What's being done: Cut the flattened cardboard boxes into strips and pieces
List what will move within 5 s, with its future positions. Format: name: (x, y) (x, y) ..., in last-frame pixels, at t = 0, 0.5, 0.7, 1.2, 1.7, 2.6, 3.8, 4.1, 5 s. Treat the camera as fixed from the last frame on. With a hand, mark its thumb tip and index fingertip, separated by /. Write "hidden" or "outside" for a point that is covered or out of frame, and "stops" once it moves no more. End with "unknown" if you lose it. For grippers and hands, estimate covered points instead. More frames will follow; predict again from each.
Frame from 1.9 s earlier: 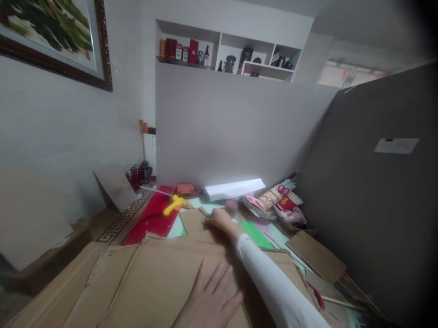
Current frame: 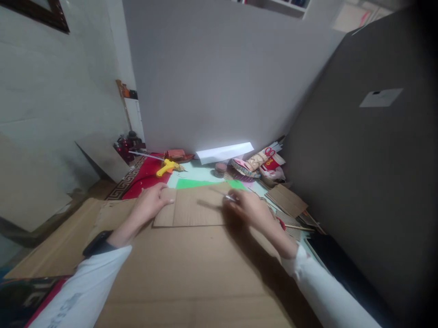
metal craft knife: (228, 196) (222, 216) (221, 220) (215, 224) (214, 227) (213, 226) hidden hidden (194, 238)
small plain cardboard piece: (195, 206) (190, 210) (190, 212) (185, 214) (184, 215) (185, 213) (182, 209) (183, 209) (177, 214)
left hand: (173, 198)/(170, 189) (160, 199)/(156, 191) (154, 200)/(155, 192) (144, 200)/(151, 194) (142, 200)/(148, 194) (174, 229)/(181, 219) (170, 236)/(188, 218) (170, 239)/(189, 220) (170, 225)/(180, 213)
right hand: (226, 201)/(228, 203) (222, 223)/(221, 216) (219, 226)/(218, 217) (216, 228)/(213, 216) (217, 227)/(211, 218) (209, 236)/(213, 217) unknown

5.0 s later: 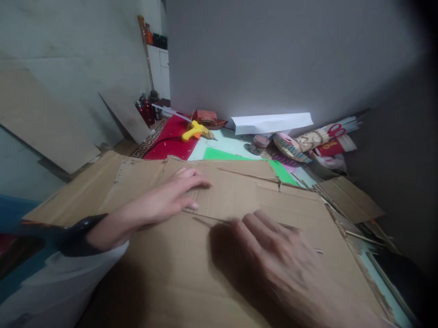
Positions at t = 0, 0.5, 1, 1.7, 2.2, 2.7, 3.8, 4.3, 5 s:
metal craft knife: (228, 222) (227, 220) (228, 221) (216, 218) (212, 218) hidden (220, 221) (230, 223) (248, 212)
left hand: (199, 200)/(212, 189) (195, 199)/(206, 192) (195, 201)/(203, 193) (196, 201)/(203, 196) (197, 201)/(202, 197) (197, 200)/(199, 197) (200, 202)/(197, 200) (198, 200)/(192, 200) (200, 199)/(191, 201)
right hand: (245, 245)/(233, 243) (244, 236)/(240, 242) (240, 218)/(241, 233) (239, 228)/(233, 236) (241, 236)/(227, 237) unknown

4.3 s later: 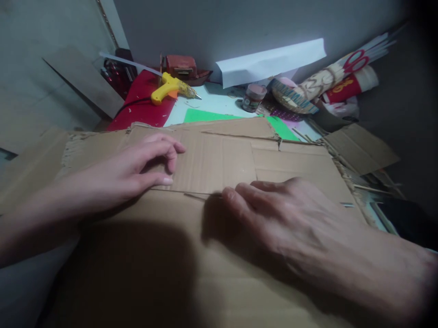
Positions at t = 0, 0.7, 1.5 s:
metal craft knife: (217, 196) (240, 180) (260, 167)
large flattened cardboard box with green print: (181, 241) (181, 241) (196, 242)
left hand: (173, 174)/(166, 176) (176, 173)/(165, 177) (171, 242)/(198, 206)

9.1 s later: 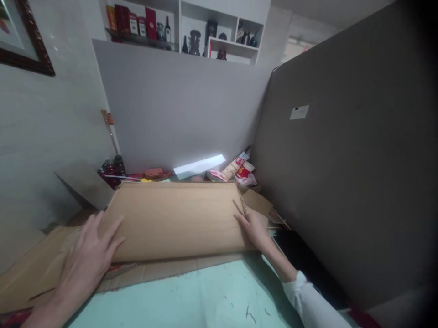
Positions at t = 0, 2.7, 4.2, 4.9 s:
metal craft knife: (241, 211) outside hidden hidden
large flattened cardboard box with green print: (168, 228) (163, 271) (168, 256) (171, 255)
right hand: (236, 213)/(238, 218) outside unknown

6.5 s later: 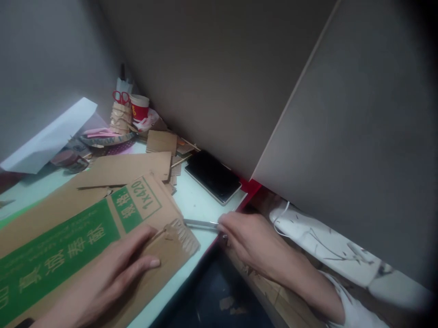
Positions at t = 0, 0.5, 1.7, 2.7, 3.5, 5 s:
metal craft knife: (209, 225) (208, 225) (212, 245) (213, 256) (208, 271) (198, 279)
large flattened cardboard box with green print: (62, 255) (70, 250) (77, 250) (77, 263) (60, 281) (31, 306)
left hand: (146, 258)/(152, 233) (150, 253)/(150, 234) (160, 253)/(168, 227) (168, 249)/(187, 226) (172, 254)/(190, 232) (171, 253)/(189, 232)
right hand: (223, 228)/(232, 241) (224, 224)/(226, 234) (221, 247)/(226, 253) (218, 261)/(228, 270) (214, 280)/(224, 288) (206, 291)/(208, 292)

